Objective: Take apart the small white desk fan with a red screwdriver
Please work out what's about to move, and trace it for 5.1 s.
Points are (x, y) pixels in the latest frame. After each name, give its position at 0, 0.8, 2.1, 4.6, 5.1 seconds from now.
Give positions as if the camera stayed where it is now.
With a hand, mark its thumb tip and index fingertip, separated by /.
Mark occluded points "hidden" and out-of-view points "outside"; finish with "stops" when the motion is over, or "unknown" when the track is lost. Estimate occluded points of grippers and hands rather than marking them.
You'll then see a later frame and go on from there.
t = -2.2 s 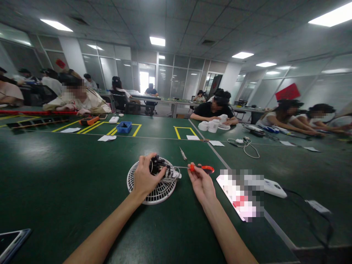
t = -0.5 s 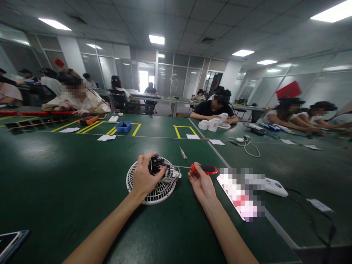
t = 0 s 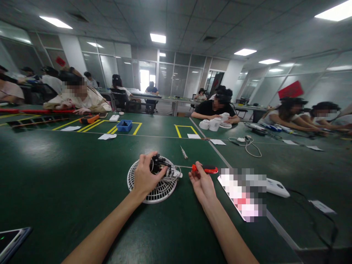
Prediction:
right hand: (194, 161)/(197, 163) (195, 168)/(200, 161) (191, 170)/(194, 160) (191, 170)/(188, 167) (191, 170)/(188, 167)

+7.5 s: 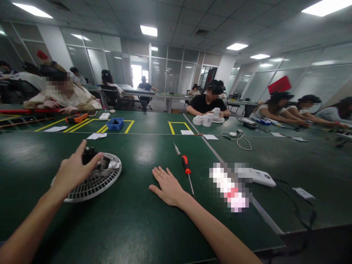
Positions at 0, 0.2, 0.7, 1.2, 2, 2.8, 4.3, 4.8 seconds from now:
small white desk fan: (90, 173) (120, 168) (152, 170) stops
red and black screwdriver: (188, 171) (188, 171) (188, 171) (188, 171) (188, 171) (188, 165) (186, 158) (187, 158)
left hand: (106, 151)/(90, 141) (132, 154)/(117, 139) (164, 166)/(156, 143) (163, 170)/(167, 159) (163, 172)/(167, 170) (160, 171)/(164, 170) (156, 168)/(159, 166) (157, 168)/(159, 167)
right hand: (149, 186)/(150, 171) (164, 171)/(159, 167) (179, 165)/(171, 164) (171, 171)/(164, 162) (170, 172)/(163, 158) (185, 160)/(185, 151) (191, 157)/(193, 152) (191, 156)/(194, 153)

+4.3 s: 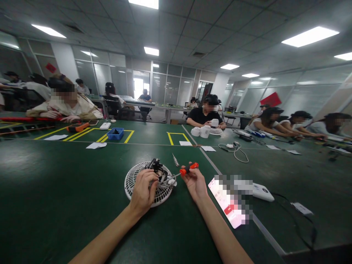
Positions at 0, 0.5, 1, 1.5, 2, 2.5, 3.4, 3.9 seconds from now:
red and black screwdriver: (184, 171) (185, 171) (185, 170) (186, 168) (186, 172) (184, 170) (188, 171) (191, 173)
left hand: (155, 181)/(158, 179) (155, 181)/(158, 179) (156, 181)/(158, 180) (156, 181)/(158, 180) (156, 180)/(158, 178) (154, 178)/(157, 176) (157, 179)/(150, 162) (155, 175)/(152, 160)
right hand: (189, 169)/(191, 164) (189, 169)/(192, 165) (190, 169)/(193, 165) (191, 166)/(195, 164) (188, 164)/(190, 167) (186, 166)/(189, 165) (191, 169)/(194, 168) (195, 171)/(198, 172)

